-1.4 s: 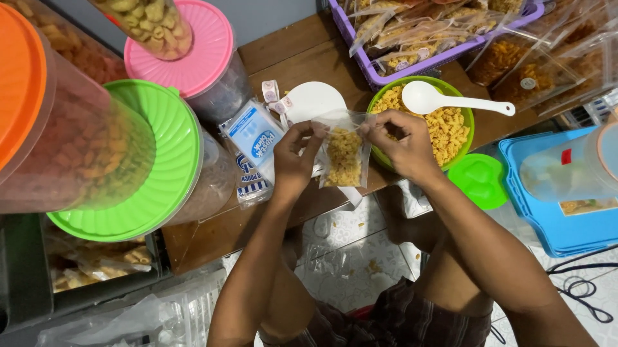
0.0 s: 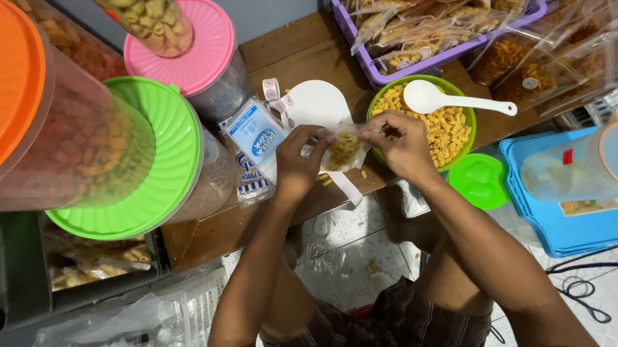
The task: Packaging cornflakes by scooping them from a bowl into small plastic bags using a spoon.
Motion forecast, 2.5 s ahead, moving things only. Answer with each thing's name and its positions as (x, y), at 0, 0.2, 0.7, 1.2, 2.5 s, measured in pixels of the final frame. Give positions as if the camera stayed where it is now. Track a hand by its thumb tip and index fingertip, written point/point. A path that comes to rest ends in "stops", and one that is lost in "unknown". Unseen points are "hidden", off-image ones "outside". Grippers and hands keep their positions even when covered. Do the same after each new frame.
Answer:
left hand: (332, 135)/(329, 133) (330, 135)/(326, 134) (329, 134)/(326, 135) (341, 145)/(330, 133) (337, 150)/(334, 138)

